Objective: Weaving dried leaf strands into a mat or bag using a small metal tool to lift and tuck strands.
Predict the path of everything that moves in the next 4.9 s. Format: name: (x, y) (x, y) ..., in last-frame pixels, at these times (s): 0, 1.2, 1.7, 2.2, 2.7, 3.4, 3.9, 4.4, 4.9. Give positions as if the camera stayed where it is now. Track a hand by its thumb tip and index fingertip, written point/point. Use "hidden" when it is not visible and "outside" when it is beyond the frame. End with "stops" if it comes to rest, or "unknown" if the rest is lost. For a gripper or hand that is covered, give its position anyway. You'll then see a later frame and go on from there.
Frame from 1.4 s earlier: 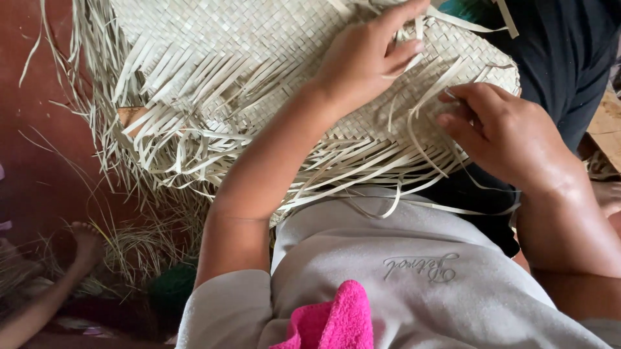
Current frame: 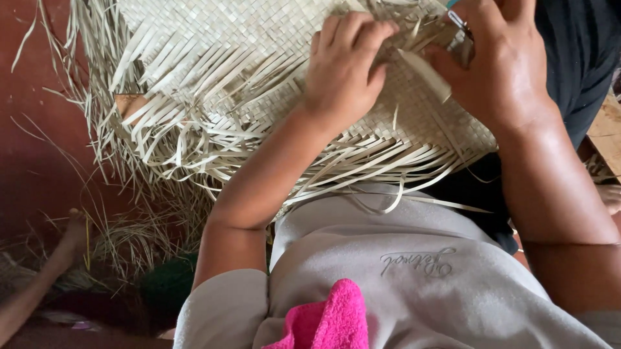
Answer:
small metal weaving tool: (460, 23) (451, 30) (457, 28) (457, 29) (485, 27) hidden hidden hidden (418, 56)
long dried leaf strand: (423, 72) (450, 74) (371, 78) (388, 92) (399, 94) (388, 91) (383, 105) (373, 109) (372, 109)
left hand: (379, 54)/(390, 30) (407, 54)/(406, 54) (394, 57)/(396, 58) (388, 70)/(392, 73) (390, 77)/(400, 64) (388, 78)/(410, 59) (388, 77)/(406, 69) (415, 115)/(431, 102) (427, 126)/(444, 96)
right hand: (434, 52)/(456, 14) (433, 52)/(449, 33) (440, 56)/(448, 32) (444, 47)/(448, 36) (459, 36)/(459, 23) (436, 57)/(447, 49) (403, 121)/(392, 113) (572, 25)/(549, 38) (459, 46)/(444, 48)

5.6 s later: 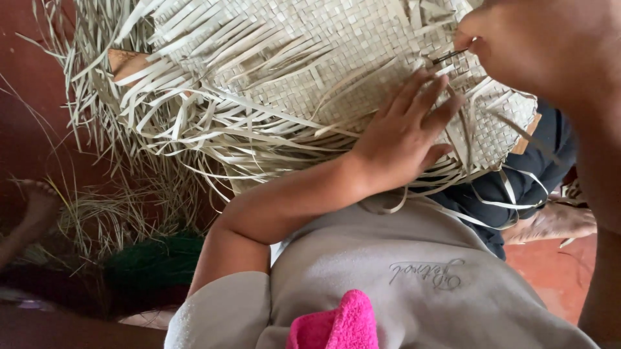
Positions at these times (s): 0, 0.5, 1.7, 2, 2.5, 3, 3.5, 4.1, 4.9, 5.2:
small metal weaving tool: (452, 54) (450, 61) (503, 123) (453, 112) (447, 129) (470, 131) (425, 147) (446, 128) (457, 129) (458, 133)
woven leaf mat: (306, 63) (304, 65) (312, 59) (312, 58) (309, 62) (308, 62) (309, 64) (310, 62) (318, 62) (318, 62)
left hand: (451, 144)/(457, 96) (450, 146)/(456, 117) (424, 92)/(420, 87) (410, 106)/(413, 107) (409, 110)/(430, 82) (417, 122)/(426, 110) (433, 76)/(411, 87) (411, 73)/(423, 75) (450, 62)/(460, 49) (413, 77)/(427, 79)
right hand: (493, 41)/(476, 41) (477, 48)/(466, 46) (465, 117)/(483, 91) (455, 107)/(454, 92) (439, 113)/(446, 104) (452, 113)/(458, 110) (427, 127)/(430, 115) (449, 109)/(442, 87) (460, 112)/(451, 88) (464, 124)/(449, 93)

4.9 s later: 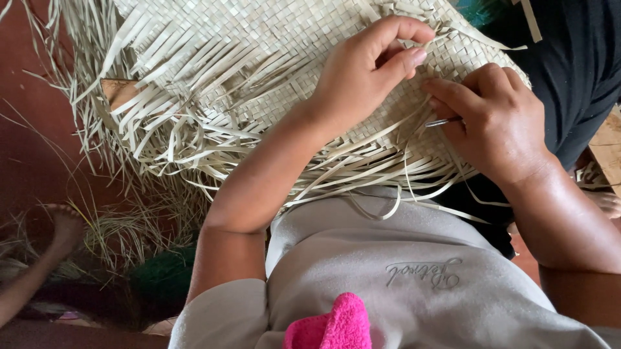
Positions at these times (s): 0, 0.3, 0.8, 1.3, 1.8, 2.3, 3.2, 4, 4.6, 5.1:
small metal weaving tool: (441, 122) (443, 127) (432, 119) (419, 87) (417, 60) (414, 59) (439, 51) (439, 51) (442, 54) (431, 33)
woven leaf mat: (296, 70) (296, 70) (289, 71) (281, 74) (266, 76) (264, 76) (264, 74) (269, 72) (275, 72) (280, 68)
long dried leaf strand: (393, 128) (393, 128) (405, 140) (394, 89) stops
left hand: (420, 58)/(428, 44) (390, 76)/(404, 76) (385, 63)/(392, 58) (389, 49)/(390, 47) (396, 51)/(397, 45) (395, 49)/(396, 46) (395, 47)/(396, 46) (385, 62)/(395, 57) (381, 68)/(398, 68) (373, 76)/(393, 72)
right hand: (443, 105)/(430, 83) (449, 117)/(428, 87) (408, 124)/(424, 76) (442, 82)/(435, 75) (462, 53)/(453, 60) (461, 53)/(458, 61) (471, 38)/(464, 44) (475, 39)/(464, 42) (467, 52)/(460, 41) (414, 43)/(424, 28)

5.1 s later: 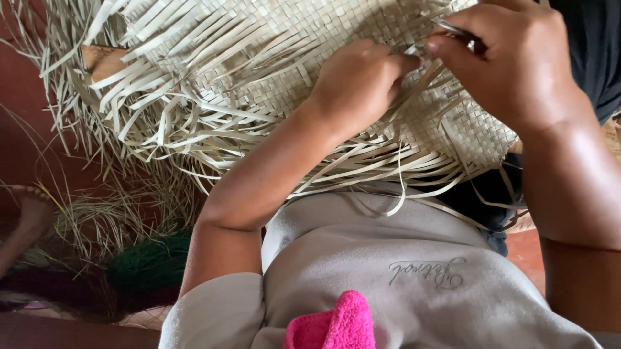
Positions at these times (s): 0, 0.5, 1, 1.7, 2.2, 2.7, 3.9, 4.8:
small metal weaving tool: (454, 29) (432, 105) (464, 78) (428, 81) (453, 73) (458, 45) hidden (450, 40)
long dried leaf strand: (417, 85) hidden hidden hidden (405, 95) (532, 43) hidden (540, 44)
left hand: (388, 71)/(410, 67) (403, 67)/(414, 62) (420, 66)/(415, 56) (415, 49)/(422, 46) (464, 43)/(475, 14) outside/(442, 25) (415, 60)/(411, 50) (401, 73)/(419, 56)
right hand: (436, 39)/(447, 24) (446, 99)/(434, 77) (474, 88)/(463, 61) (463, 84)/(441, 66) (483, 72)/(472, 64) (492, 33)/(491, 37) unknown

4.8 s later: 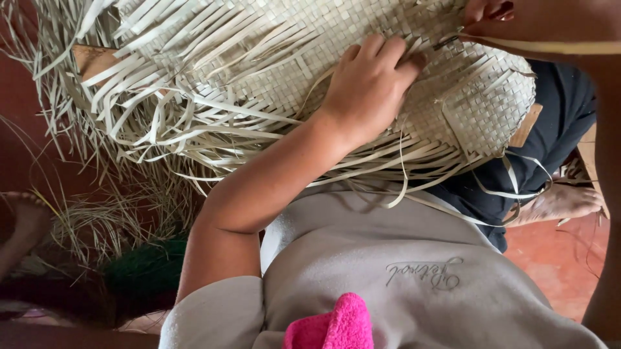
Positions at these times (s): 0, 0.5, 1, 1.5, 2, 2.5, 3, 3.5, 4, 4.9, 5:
small metal weaving tool: (446, 42) (443, 50) (438, 52) (432, 55) (433, 55) (430, 57) (428, 60) (424, 63) (427, 61) (545, 101) (461, 164)
woven leaf mat: (296, 56) (300, 57) (293, 57) (286, 61) (291, 58) (290, 57) (290, 58) (292, 57) (297, 56) (310, 55) (310, 55)
long dried leaf strand: (539, 47) (541, 52) (500, 81) (461, 78) (507, 27) (525, 36) (497, 51) (510, 29) (440, 103) (424, 110) (421, 111)
left hand: (399, 78)/(417, 61) (406, 84)/(416, 71) (393, 78)/(407, 45) (395, 79)/(407, 54) (392, 84)/(404, 70) (385, 79)/(393, 62) (383, 79)/(398, 67) (392, 76)/(400, 67) (389, 79)/(399, 72) (429, 144)/(441, 118) (460, 180)/(473, 131)
right hand: (490, 10)/(474, 23) (467, 48)/(474, 38) (469, 39)/(478, 47) (469, 39)/(481, 49) (461, 47)/(465, 38) (459, 48)/(469, 38) (463, 37)/(472, 49) (461, 56)/(468, 43) (464, 46)/(461, 40) (539, 131)/(526, 117) (478, 160)/(490, 139)

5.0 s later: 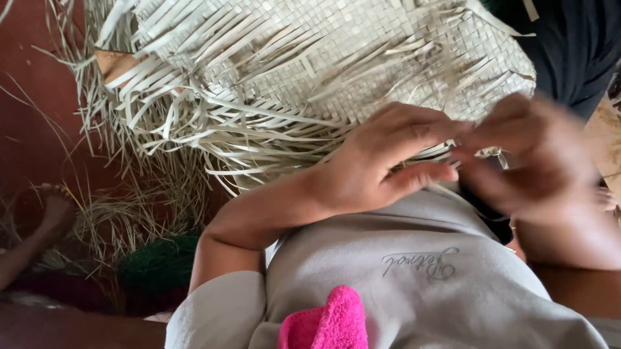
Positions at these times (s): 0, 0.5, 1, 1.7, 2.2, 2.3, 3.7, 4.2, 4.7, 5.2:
small metal weaving tool: (452, 161) (411, 113) (377, 72) (369, 76) (368, 75) (368, 75) (367, 79) (359, 80) (362, 79) (362, 73)
woven leaf mat: (301, 56) (301, 56) (301, 60) (297, 57) (296, 55) (293, 55) (291, 55) (286, 52) stops
long dried leaf strand: (409, 108) (391, 114) (533, 24) (523, 37) (511, 33) (505, 30) (498, 38) (504, 41) (494, 67) (463, 54)
left hand: (449, 177)/(458, 127) (297, 73)/(304, 37) (348, 90)/(358, 78) (347, 90)/(351, 81) (343, 85)/(350, 83) (343, 83)/(352, 82) (341, 87)/(349, 84) (339, 89)/(341, 86) (344, 89)/(345, 87) (338, 82)/(345, 79)
right hand: (473, 158)/(484, 136) (456, 76)/(457, 38) (460, 33)/(452, 31) (449, 42)/(441, 45) (452, 31)/(441, 40) (453, 32)/(441, 40) (402, 84)/(425, 41) (418, 52)/(417, 44) (417, 57)/(420, 49) (406, 64)/(410, 40)

